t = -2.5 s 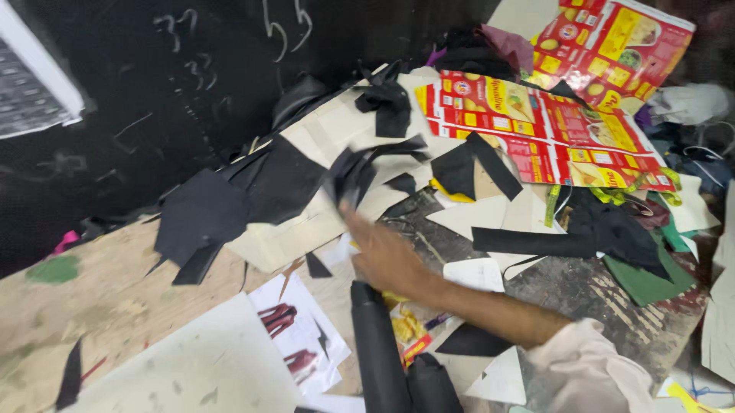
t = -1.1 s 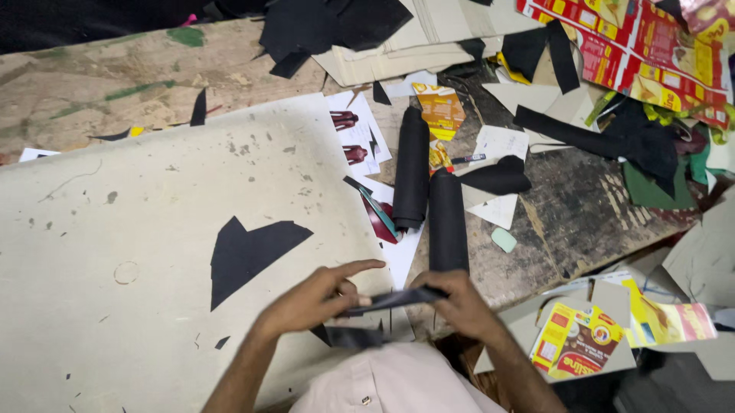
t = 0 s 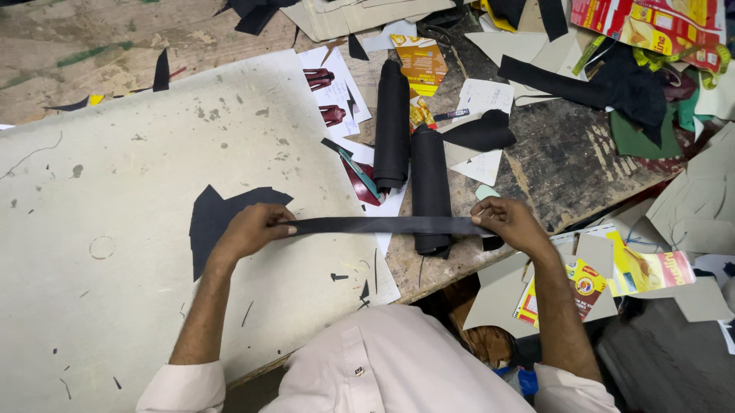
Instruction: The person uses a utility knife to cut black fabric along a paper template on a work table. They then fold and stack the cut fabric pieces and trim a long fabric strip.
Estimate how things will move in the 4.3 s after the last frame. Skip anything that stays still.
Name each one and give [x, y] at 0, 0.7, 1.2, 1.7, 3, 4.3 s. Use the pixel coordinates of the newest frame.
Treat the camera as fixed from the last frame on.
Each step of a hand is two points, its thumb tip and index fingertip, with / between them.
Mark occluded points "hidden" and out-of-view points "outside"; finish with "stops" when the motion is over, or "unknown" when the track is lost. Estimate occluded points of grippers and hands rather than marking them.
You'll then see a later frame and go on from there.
long black fabric strip: [385, 225] [445, 219] [360, 286] [133, 318] [99, 342] [87, 339]
teal utility knife: [358, 172] [358, 172] [358, 172] [358, 172] [140, 336] [101, 329]
left hand: [296, 230]/[293, 222] [401, 229]/[405, 248] [250, 303]/[247, 303] outside outside outside
right hand: [472, 222]/[472, 218] [491, 205]/[488, 221] [454, 258]/[453, 262] [292, 274]/[294, 263] [95, 351]/[63, 342] [54, 350]/[37, 344]

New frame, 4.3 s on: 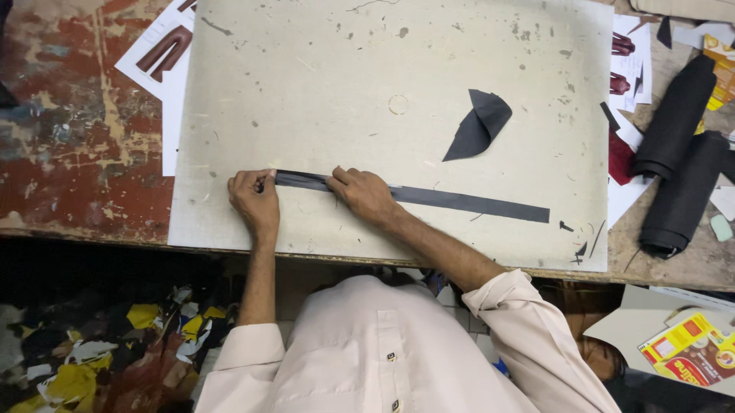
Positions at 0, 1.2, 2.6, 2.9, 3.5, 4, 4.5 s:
teal utility knife: [381, 189] [505, 205] [499, 204] [515, 208] [636, 246] [327, 195] [355, 164]
left hand: [273, 173]/[270, 175] [271, 176]/[268, 176] [262, 179]/[259, 176] [259, 179]/[257, 177] [263, 177]/[260, 175] [261, 174]/[257, 174] [233, 174]/[231, 172]
right hand: [342, 189]/[332, 178] [467, 207]/[458, 198] [461, 205]/[454, 197] [481, 209]/[473, 201] [598, 227]/[593, 214] [324, 198]/[324, 183] [337, 242]/[334, 233]

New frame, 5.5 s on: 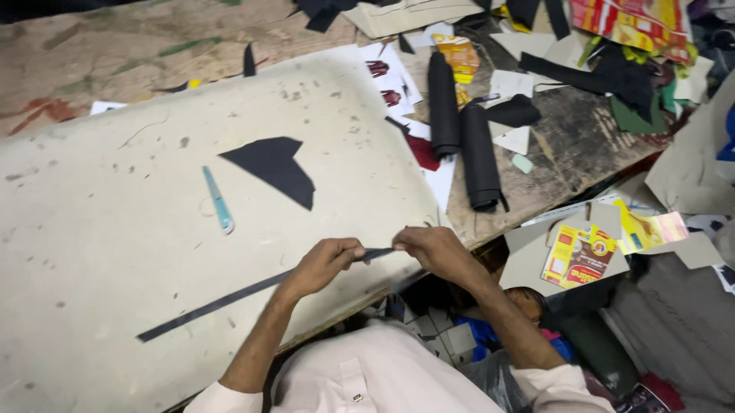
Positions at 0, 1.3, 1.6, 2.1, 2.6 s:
long black fabric strip: [377, 252] [505, 161] [505, 170] [439, 210] [446, 226]
black fabric roll: [479, 157] [504, 162] [506, 194] [427, 225] [430, 228]
left hand: [369, 250]/[369, 258] [499, 136]/[494, 151] [515, 183]/[514, 167] [446, 229]/[432, 211] [443, 224]/[432, 208]
right hand: [398, 248]/[396, 242] [516, 151]/[512, 165] [497, 173]/[496, 185] [435, 201]/[443, 201] [452, 256]/[446, 249]

